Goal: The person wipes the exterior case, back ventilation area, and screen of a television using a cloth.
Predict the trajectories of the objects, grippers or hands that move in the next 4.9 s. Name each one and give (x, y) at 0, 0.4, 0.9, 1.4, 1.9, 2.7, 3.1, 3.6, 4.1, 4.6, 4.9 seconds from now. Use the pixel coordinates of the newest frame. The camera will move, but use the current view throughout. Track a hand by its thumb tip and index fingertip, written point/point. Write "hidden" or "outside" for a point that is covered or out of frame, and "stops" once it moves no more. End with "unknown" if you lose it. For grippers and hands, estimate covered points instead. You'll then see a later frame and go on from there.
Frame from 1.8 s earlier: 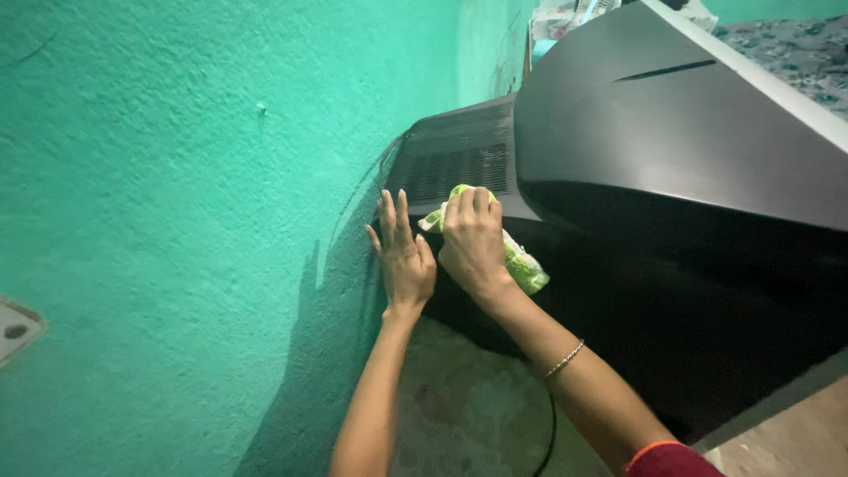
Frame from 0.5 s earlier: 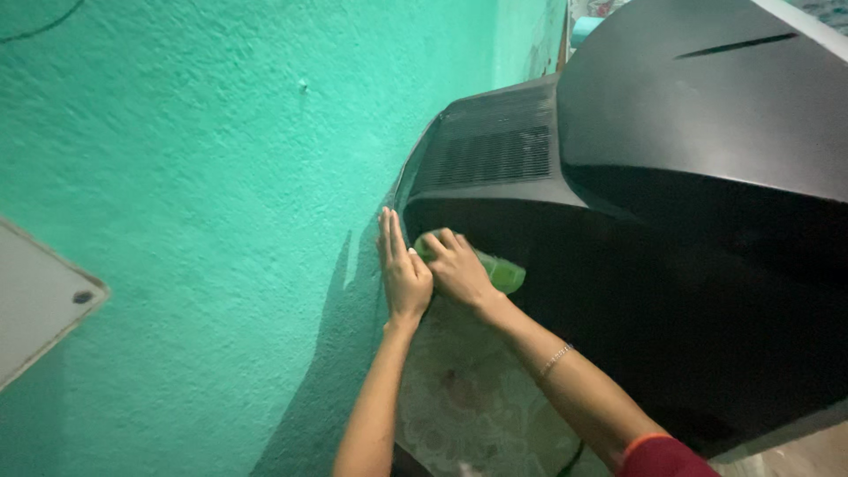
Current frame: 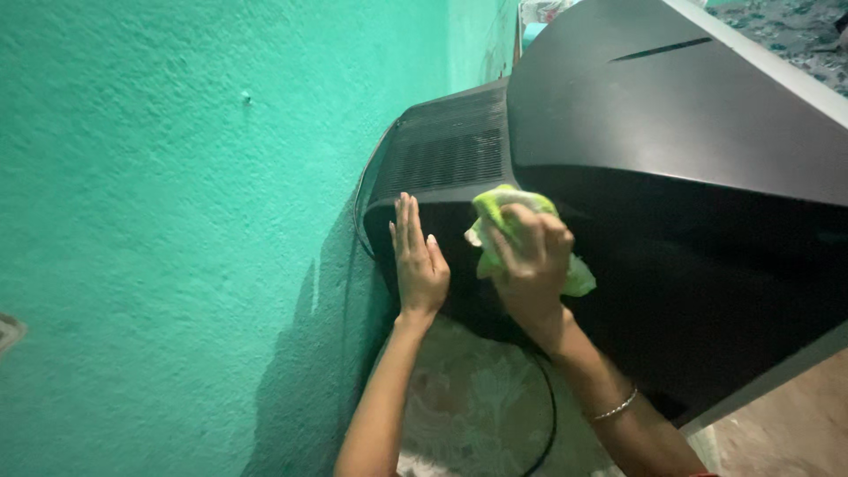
green and white cloth: (523, 225) (535, 240) (488, 241) (464, 245) (455, 266) (481, 297) (490, 279) (507, 255) (499, 269) (505, 297) (517, 321)
left hand: (430, 239)/(410, 198) (438, 240)/(421, 197) (401, 252)/(371, 215) (396, 257)/(370, 221) (395, 262)/(370, 226) (397, 271)/(375, 233) (410, 262)/(389, 222) (428, 267)/(407, 227) (438, 264)/(410, 230) (429, 281)/(401, 244) (432, 288)/(404, 251)
right hand: (484, 246)/(490, 223) (503, 241)/(499, 224) (457, 244)/(447, 218) (428, 247)/(416, 222) (406, 280)/(401, 255) (440, 322)/(432, 311) (451, 298)/(443, 290) (463, 260)/(458, 235) (459, 283)/(449, 260) (464, 316)/(454, 298) (475, 339)/(465, 328)

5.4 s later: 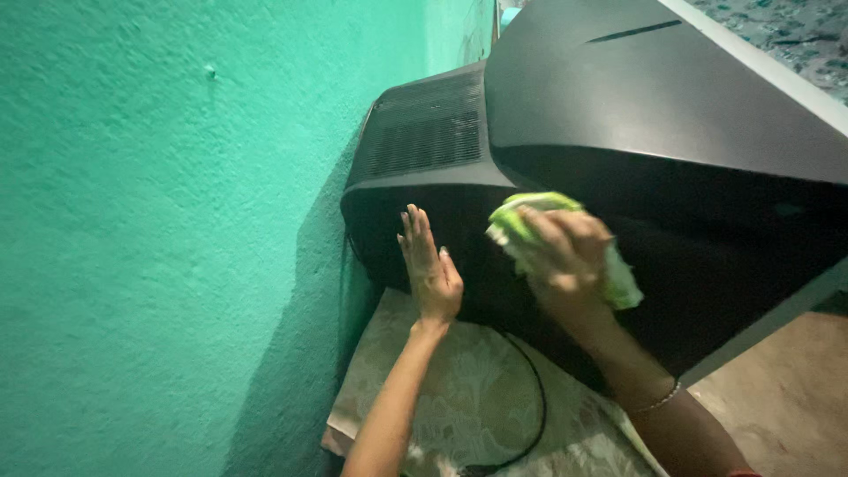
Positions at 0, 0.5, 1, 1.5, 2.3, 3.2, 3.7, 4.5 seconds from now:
green and white cloth: (559, 238) (553, 227) (522, 258) (516, 285) (550, 336) (564, 281) (540, 313) (554, 353)
left hand: (442, 253)/(417, 212) (459, 256)/(438, 217) (454, 258)/(441, 224) (449, 271)/(440, 231) (450, 271)/(443, 232) (529, 271)/(521, 236) (480, 284)/(486, 245) (469, 289)/(477, 244)
right hand: (517, 242)/(519, 231) (515, 219)/(507, 198) (482, 267)/(483, 249) (483, 309)/(476, 292) (500, 350)/(492, 335) (538, 276)/(545, 249) (501, 315)/(501, 291) (501, 357)/(493, 337)

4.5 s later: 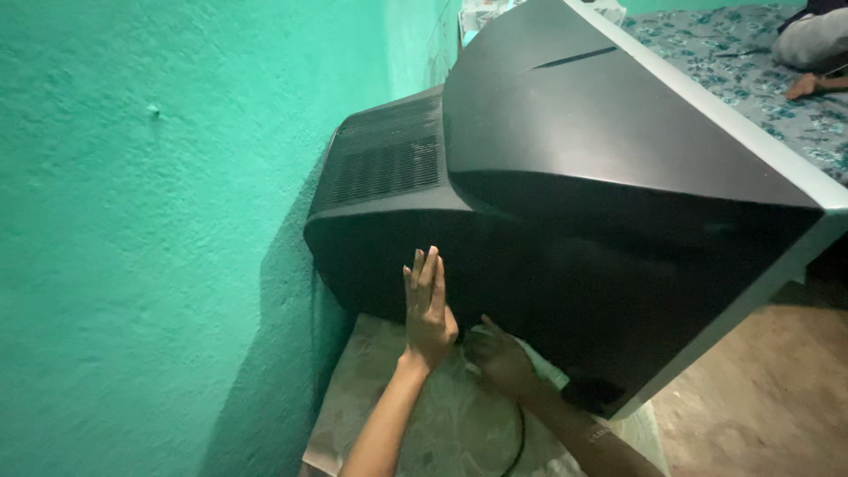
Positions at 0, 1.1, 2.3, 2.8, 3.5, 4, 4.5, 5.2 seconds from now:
green and white cloth: (523, 358) (440, 242) (395, 301) (456, 324) (460, 377) (489, 387) (498, 428) (478, 381)
black power cord with plug: (522, 424) (522, 424) (522, 424) (522, 424) (522, 424) (461, 368) (474, 373) (433, 349)
left hand: (434, 303)/(437, 257) (380, 277)/(365, 245) (304, 331)/(277, 300) (369, 352)/(358, 348) (438, 334)/(444, 338) (462, 361)/(472, 357) (461, 363)/(460, 351) (440, 319)/(442, 289)
right hand: (473, 367)/(463, 348) (387, 214)/(387, 195) (350, 322)/(338, 306) (416, 335)/(405, 321) (464, 359)/(446, 315) (469, 380)/(485, 370) (476, 398)/(476, 372) (450, 338)/(458, 344)

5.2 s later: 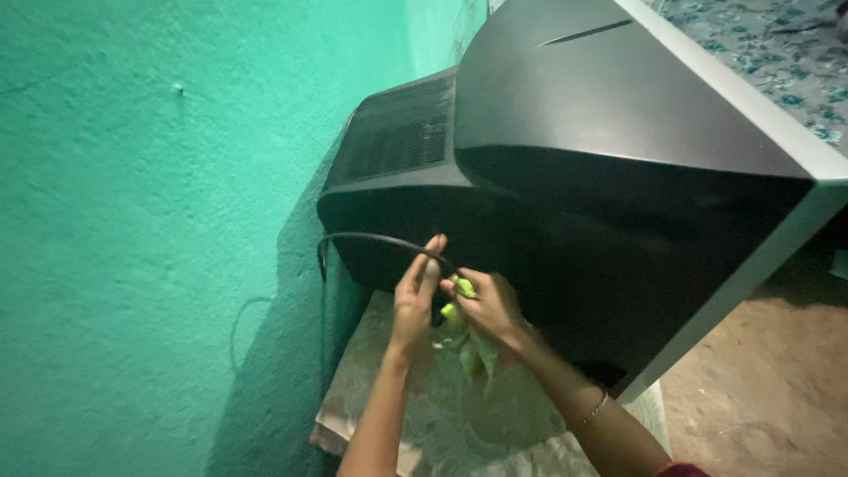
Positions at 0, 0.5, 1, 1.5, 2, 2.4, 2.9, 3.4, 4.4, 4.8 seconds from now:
green and white cloth: (469, 325) (463, 329) (473, 308) (434, 289) (441, 308) (453, 289) (424, 278) (430, 289) (432, 289) (446, 302)
black power cord with plug: (391, 241) (341, 209) (333, 279) (342, 275) (336, 262) (337, 254) (333, 271) (352, 261) (359, 249) (369, 260)
left hand: (432, 262)/(437, 239) (370, 205)/(387, 186) (364, 250)/(369, 226) (386, 253)/(387, 236) (406, 258)/(397, 230) (400, 250)/(397, 226) (376, 266)/(405, 235) (389, 263)/(395, 235) (397, 256)/(408, 228) (417, 268)/(423, 246)
right hand: (444, 284)/(454, 293) (438, 293)/(439, 284) (483, 268)/(487, 265) (419, 272)/(415, 250) (443, 266)/(423, 264) (466, 260)/(459, 254) (406, 287)/(404, 245) (415, 283)/(411, 277) (417, 287)/(413, 282) (434, 296)/(433, 288)

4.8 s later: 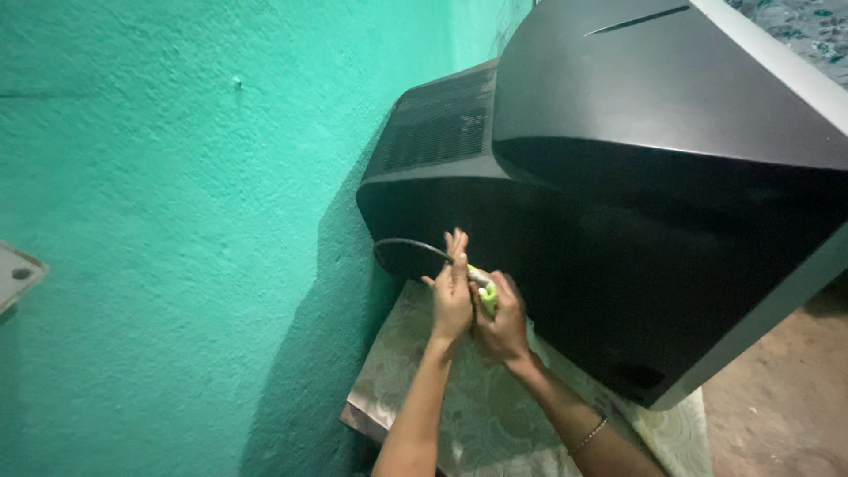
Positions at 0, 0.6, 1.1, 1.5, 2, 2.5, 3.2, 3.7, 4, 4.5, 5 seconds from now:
green and white cloth: (488, 294) (468, 274) (464, 286) (496, 313) (465, 272) (456, 273) (496, 304) (464, 276) (459, 275) (475, 317) (480, 280)
black power cord with plug: (424, 246) (430, 243) (431, 251) (446, 269) (437, 250) (435, 255) (452, 279) (456, 283) (442, 257) (455, 292) (465, 336)
left hand: (460, 258)/(467, 236) (469, 298)/(476, 279) (429, 237)/(444, 231) (439, 250)/(452, 243) (461, 296)/(463, 293) (420, 241)/(434, 239) (441, 263)/(451, 256) (461, 289)/(468, 286) (428, 253)/(442, 256) (441, 260)/(448, 252) (454, 287)/(463, 282)
right hand: (476, 287)/(475, 279) (464, 273)/(451, 257) (451, 278)/(451, 268) (483, 299)/(483, 301) (436, 255)/(446, 259) (446, 271)/(442, 252) (477, 301)/(476, 301) (431, 258)/(444, 265) (452, 284)/(444, 264) (460, 315)/(463, 308) (474, 236)/(469, 255)

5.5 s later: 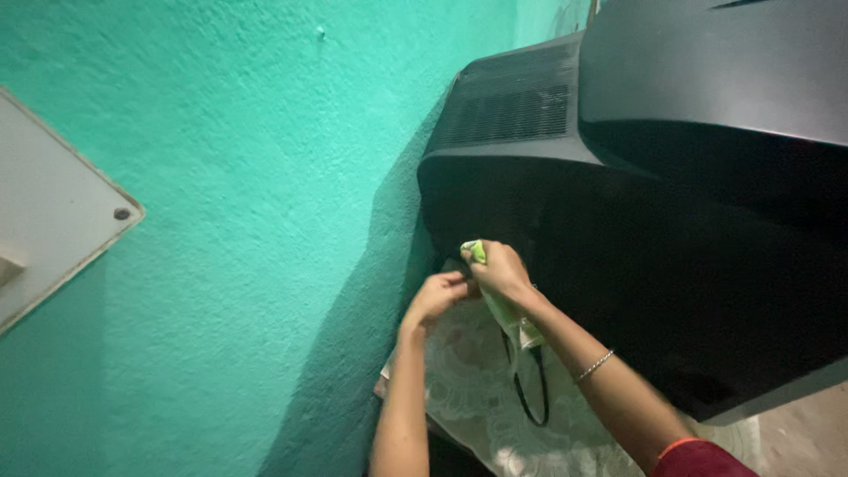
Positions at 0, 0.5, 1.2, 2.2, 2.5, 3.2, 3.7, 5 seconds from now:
green and white cloth: (497, 289) (466, 289) (459, 270) (429, 300) (438, 288) (464, 297) (527, 298) (577, 290)
black power cord with plug: (504, 338) (497, 358) (453, 359) (429, 337) (416, 336) (463, 329) (530, 356) (566, 401)
left hand: (469, 284)/(475, 279) (444, 258)/(450, 255) (426, 267)/(434, 261) (407, 242)/(415, 242) (394, 237)/(396, 236) (423, 252)/(427, 256) (459, 244)/(452, 234) (534, 296)/(532, 300)
right hand: (469, 257)/(470, 256) (461, 301)/(462, 279) (444, 267)/(447, 262) (418, 290)/(415, 283) (420, 244)/(418, 254) (441, 258)/(441, 267) (513, 309)/(524, 299) (559, 285)/(564, 255)

